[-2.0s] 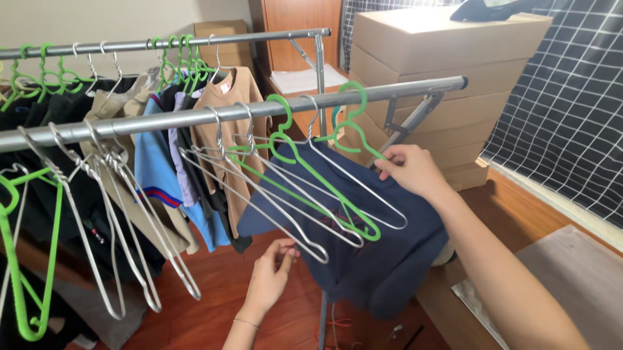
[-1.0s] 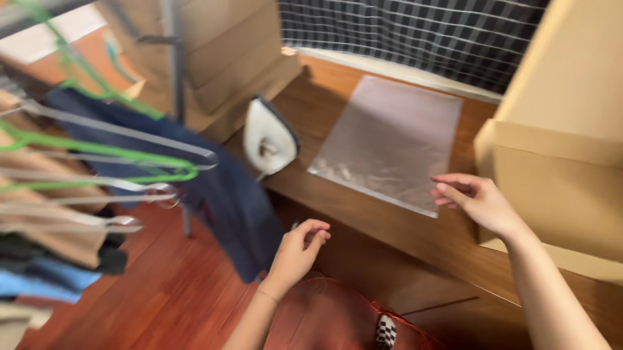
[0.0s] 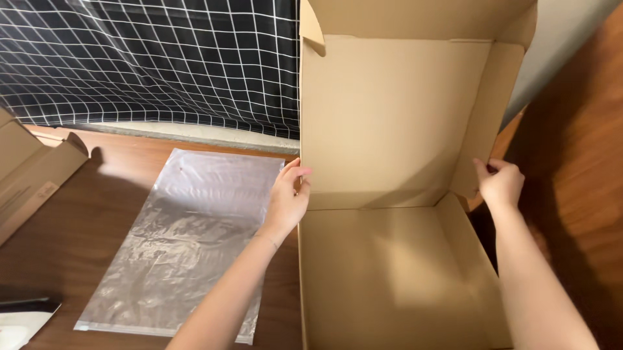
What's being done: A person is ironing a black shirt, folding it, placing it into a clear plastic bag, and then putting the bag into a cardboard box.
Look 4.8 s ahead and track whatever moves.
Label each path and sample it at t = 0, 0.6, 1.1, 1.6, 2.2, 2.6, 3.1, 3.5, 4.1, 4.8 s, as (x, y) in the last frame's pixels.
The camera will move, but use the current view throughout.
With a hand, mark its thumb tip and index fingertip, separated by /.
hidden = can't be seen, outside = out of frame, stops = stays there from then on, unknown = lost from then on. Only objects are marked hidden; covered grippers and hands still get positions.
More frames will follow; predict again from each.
cardboard mailer box: (399, 199) (388, 235) (388, 288) (357, 312) (352, 306) (389, 290) (422, 273) (430, 260) (420, 268) outside
left hand: (301, 185)/(309, 176) (284, 213)/(290, 208) (253, 280)/(264, 270) (241, 281)/(271, 282) (245, 305)/(256, 291) (213, 257)/(250, 234) (253, 226)/(267, 191) (254, 215)/(265, 172) (254, 206)/(270, 181) (259, 284)/(279, 294)
right hand: (471, 159)/(476, 177) (469, 248)/(481, 236) outside/(528, 339) outside outside outside/(556, 313) outside/(622, 255) outside (622, 294)/(603, 239) outside

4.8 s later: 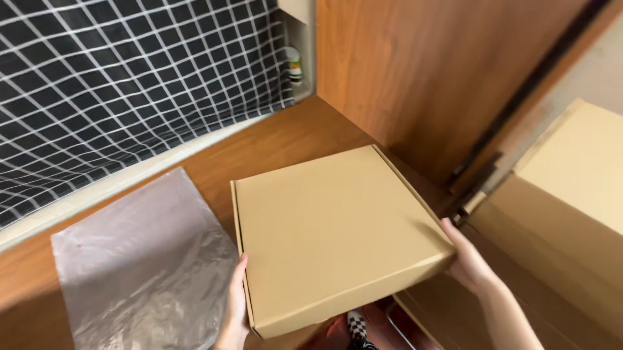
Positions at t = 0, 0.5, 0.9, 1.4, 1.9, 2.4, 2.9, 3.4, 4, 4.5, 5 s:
cardboard mailer box: (336, 238) (335, 245) (372, 280) outside outside outside outside outside outside (573, 226) (577, 222)
left hand: (242, 258)/(262, 254) (250, 275)/(250, 262) (258, 318)/(256, 285) outside outside outside outside outside (610, 316)/(595, 318) (588, 297)/(564, 298) (621, 283)/(597, 280)
right hand: (442, 222)/(422, 228) (442, 264)/(428, 254) (498, 339)/(477, 323) outside outside outside outside outside outside (578, 269)/(565, 267) outside

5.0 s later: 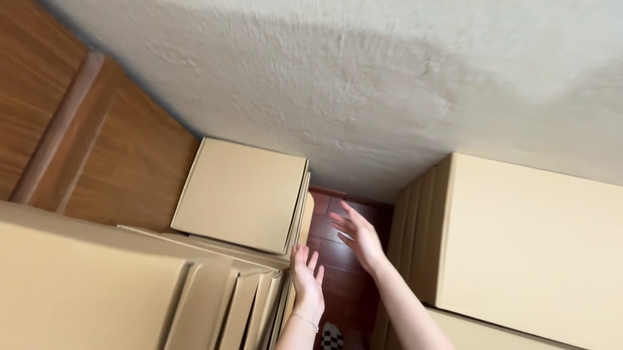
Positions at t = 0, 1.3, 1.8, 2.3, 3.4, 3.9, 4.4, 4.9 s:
cardboard mailer box: (97, 290) (97, 290) (58, 285) outside outside outside outside outside
left hand: (294, 255)/(293, 246) outside outside outside unknown
right hand: (347, 213)/(339, 205) outside outside outside outside outside outside outside

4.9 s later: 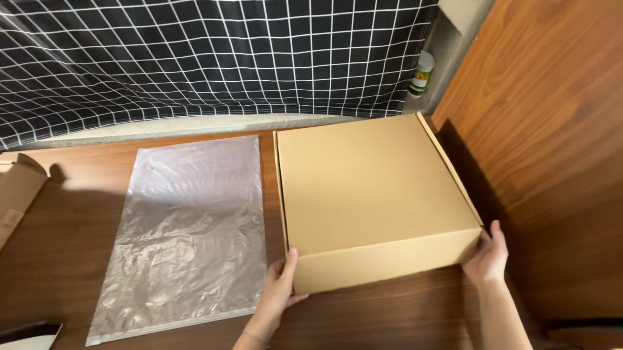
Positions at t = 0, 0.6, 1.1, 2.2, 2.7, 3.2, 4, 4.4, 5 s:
cardboard mailer box: (375, 199) (393, 210) (381, 172) (366, 165) stops
clear plastic zip bag: hidden hidden (376, 223) (378, 224) (413, 187) (293, 199) (222, 173) (198, 174) (196, 226)
folded pink garment: hidden hidden (370, 219) (365, 220) (380, 223) (268, 225) (212, 180) (189, 174) (191, 167)
left hand: (290, 252)/(292, 263) (291, 252)/(301, 283) outside/(264, 11) (340, 247)/(327, 224) (343, 219)/(330, 217) (218, 210)/(238, 212) (150, 151)/(152, 153) (107, 173)/(114, 171) (121, 285)/(115, 280)
right hand: (490, 222)/(461, 217) (493, 243)/(478, 225) (484, 274)/(481, 281) (423, 210)/(438, 216) (413, 149)/(423, 148) (300, 93)/(305, 86) (249, 158)/(270, 156) (250, 171)/(264, 165) (275, 268)/(280, 254)

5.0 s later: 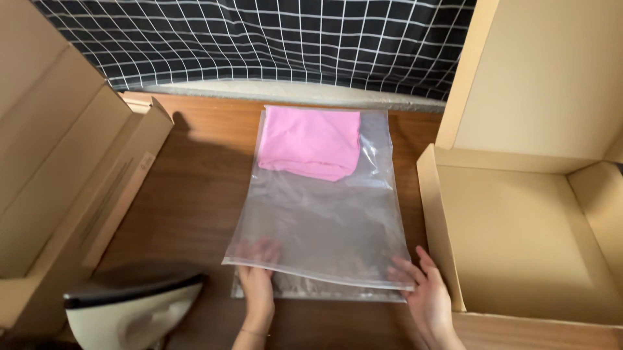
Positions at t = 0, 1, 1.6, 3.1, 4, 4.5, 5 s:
clear plastic zip bag: (323, 204) (324, 204) (325, 203) (320, 202) (323, 205) (333, 207) (336, 193)
folded pink garment: (310, 142) (310, 142) (310, 142) (310, 142) (311, 140) (327, 162) (339, 261)
left hand: (256, 251)/(244, 244) (371, 279)/(375, 290) (263, 278)/(271, 287) (330, 220)/(328, 207) (324, 153)/(310, 176) (330, 180)/(323, 187) (319, 285)/(322, 292)
right hand: (421, 266)/(414, 249) (400, 278)/(401, 290) (405, 274)/(405, 285) (340, 257)/(336, 253) (348, 135)/(340, 114) (342, 136)/(344, 124) (329, 161)/(321, 138)

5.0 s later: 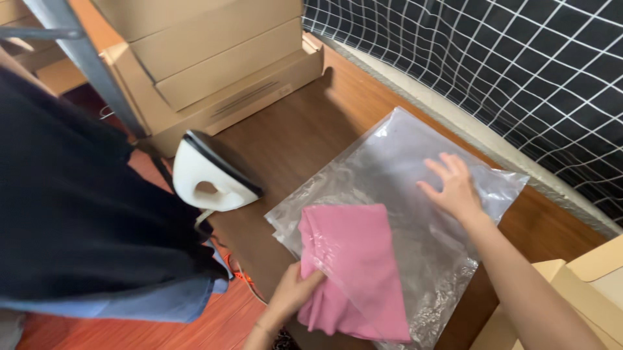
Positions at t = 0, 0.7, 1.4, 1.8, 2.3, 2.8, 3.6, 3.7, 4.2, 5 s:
clear plastic zip bag: (399, 219) (389, 221) (382, 226) (382, 226) (373, 220) (378, 223) (376, 221) (375, 218) (374, 214) (371, 213)
folded pink garment: (352, 270) (247, 309) (382, 229) (373, 228) (377, 227) stops
left hand: (322, 273)/(320, 280) (209, 327)/(223, 301) (375, 254)/(366, 244) (366, 256)/(361, 248) (368, 255)/(363, 251) (303, 245)/(302, 251) (267, 223)/(267, 227) (266, 224)/(266, 227) (265, 222)/(263, 225) (263, 224)/(252, 223)
right hand: (414, 187)/(424, 162) (373, 191)/(397, 166) (425, 227)/(422, 223) (434, 192)/(445, 177) (478, 177)/(493, 174) (443, 220)/(448, 209) (258, 228)/(261, 227) (262, 231)/(265, 232) (322, 305)/(329, 308) (386, 311)/(419, 306)

